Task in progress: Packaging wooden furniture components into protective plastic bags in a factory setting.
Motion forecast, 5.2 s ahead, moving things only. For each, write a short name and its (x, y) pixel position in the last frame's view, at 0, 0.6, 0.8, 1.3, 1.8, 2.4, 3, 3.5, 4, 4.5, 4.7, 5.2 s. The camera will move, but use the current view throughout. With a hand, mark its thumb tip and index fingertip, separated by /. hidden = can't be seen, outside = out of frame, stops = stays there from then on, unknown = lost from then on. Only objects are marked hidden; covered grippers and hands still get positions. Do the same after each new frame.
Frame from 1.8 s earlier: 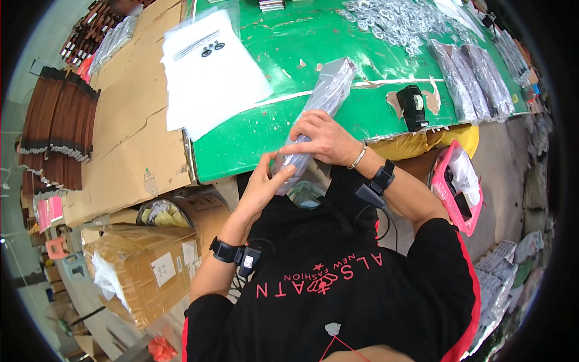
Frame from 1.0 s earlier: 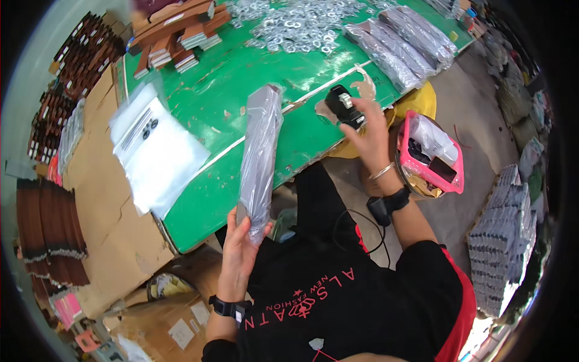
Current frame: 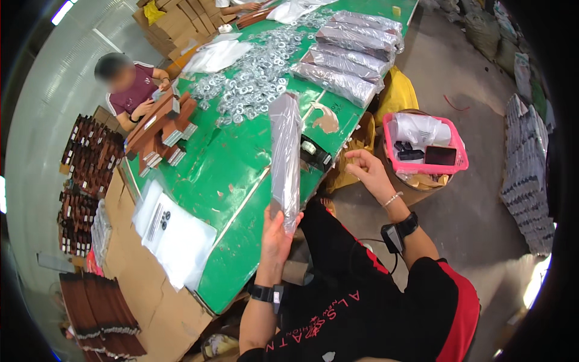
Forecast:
plastic-wrapped bundle of wooden slats: (286, 160) (318, 172) (317, 168) (267, 176) (262, 198) (249, 208) (242, 220) (237, 229) (243, 235) (228, 228) (230, 234) (238, 223)
left hand: (280, 214)/(279, 200) (302, 223)/(294, 207) (302, 219)/(297, 204) (273, 236)/(255, 223) (268, 250)/(250, 240) (250, 263)/(242, 249) (250, 277)/(235, 265) (220, 269)/(190, 258) (254, 237)/(233, 217) (241, 214)/(225, 205) (235, 223)/(226, 214) (236, 211)/(228, 203)
right hand: (347, 168)/(346, 159) (332, 169)/(332, 169) (331, 169)/(335, 170) (272, 230)/(275, 230) (261, 246)/(271, 229) (257, 257)/(261, 240) (248, 286)/(232, 274) (323, 167)/(317, 157) (265, 219)/(241, 210) (238, 210)/(231, 197) (238, 209)/(230, 193) (320, 164)/(322, 135)

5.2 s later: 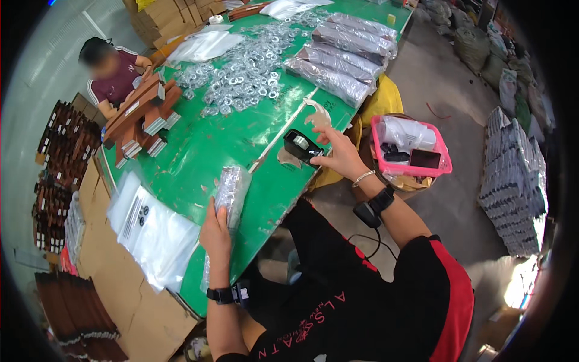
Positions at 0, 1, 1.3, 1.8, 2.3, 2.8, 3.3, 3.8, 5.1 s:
plastic-wrapped bundle of wooden slats: (224, 222) (225, 229) (225, 229) (225, 224) (237, 236) (236, 230) (226, 224) (227, 231) (349, 63)
left hand: (223, 209)/(212, 200) (307, 183)/(319, 151) (308, 179)/(324, 155) (231, 208)/(208, 210) (246, 209)/(231, 208) (239, 208)/(233, 202) (224, 202)/(220, 202) (232, 235)/(224, 226) (380, 143)/(380, 138)
right hand: (313, 162)/(316, 132) (333, 172)/(332, 167) (327, 167)/(331, 168) (257, 191)/(258, 190) (238, 199)/(245, 197) (251, 202)/(255, 187) (236, 205)/(246, 197) (261, 213)/(233, 187) (365, 84)/(367, 68)

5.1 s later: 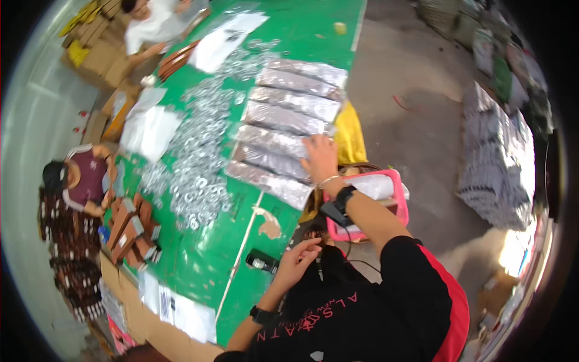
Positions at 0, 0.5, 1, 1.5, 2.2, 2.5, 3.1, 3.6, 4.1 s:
bagged wooden parts with white label: hidden (517, 170) (517, 170) (517, 170) (515, 175) (515, 175) (536, 150) (502, 71) (468, 21)
left hand: (314, 254)/(317, 241) (346, 228)/(346, 222) (454, 191)/(452, 171) (493, 177)/(492, 159) (502, 188)/(511, 175) (502, 186)/(510, 176) (527, 166)/(529, 143) (514, 86)/(495, 65) (488, 41)/(460, 19)
right hand: (302, 160)/(303, 140) (386, 208)/(387, 195) (473, 249)/(474, 245) (493, 244)/(493, 242) (504, 213)/(502, 211) (505, 213)/(502, 211) (532, 158)/(529, 152) (517, 90)/(500, 68) (486, 33)/(466, 18)

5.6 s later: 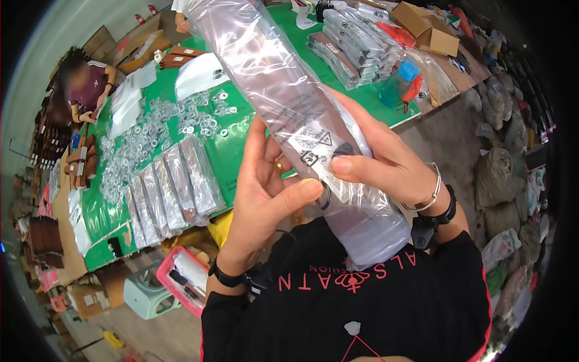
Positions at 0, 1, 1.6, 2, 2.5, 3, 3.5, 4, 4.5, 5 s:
bagged wooden parts with white label: (294, 118) (288, 117) (287, 109) (310, 137) (323, 144) (320, 145) (323, 157) (323, 157) (319, 156) (317, 154)
left hand: (320, 186)/(271, 108) (313, 167)/(268, 104) (269, 129)/(290, 108) (271, 130)/(311, 128) unknown
right hand: (336, 167)/(319, 89) (326, 187)/(300, 89) (313, 116)/(303, 75) (338, 171)/(317, 167) (347, 176)/(331, 185) (348, 179)/(339, 185) (344, 182)/(337, 187) (347, 181)/(339, 187) (346, 184)/(337, 185) (344, 179)/(336, 176)

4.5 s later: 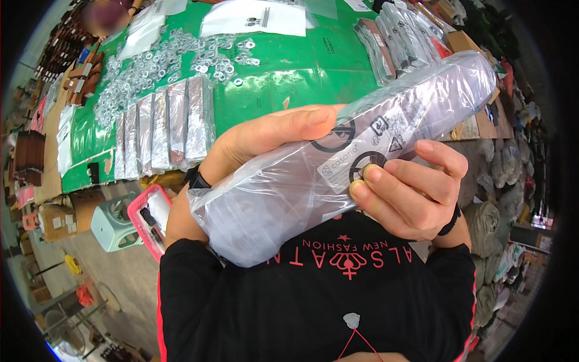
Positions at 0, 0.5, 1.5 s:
bagged wooden parts with white label: (350, 152) (349, 149) (343, 142)
left hand: (303, 70)/(393, 127) (322, 61)/(396, 119) (305, 75)/(379, 118)
right hand: (361, 189)/(355, 191) (362, 184)/(358, 181) (357, 179)/(350, 173)

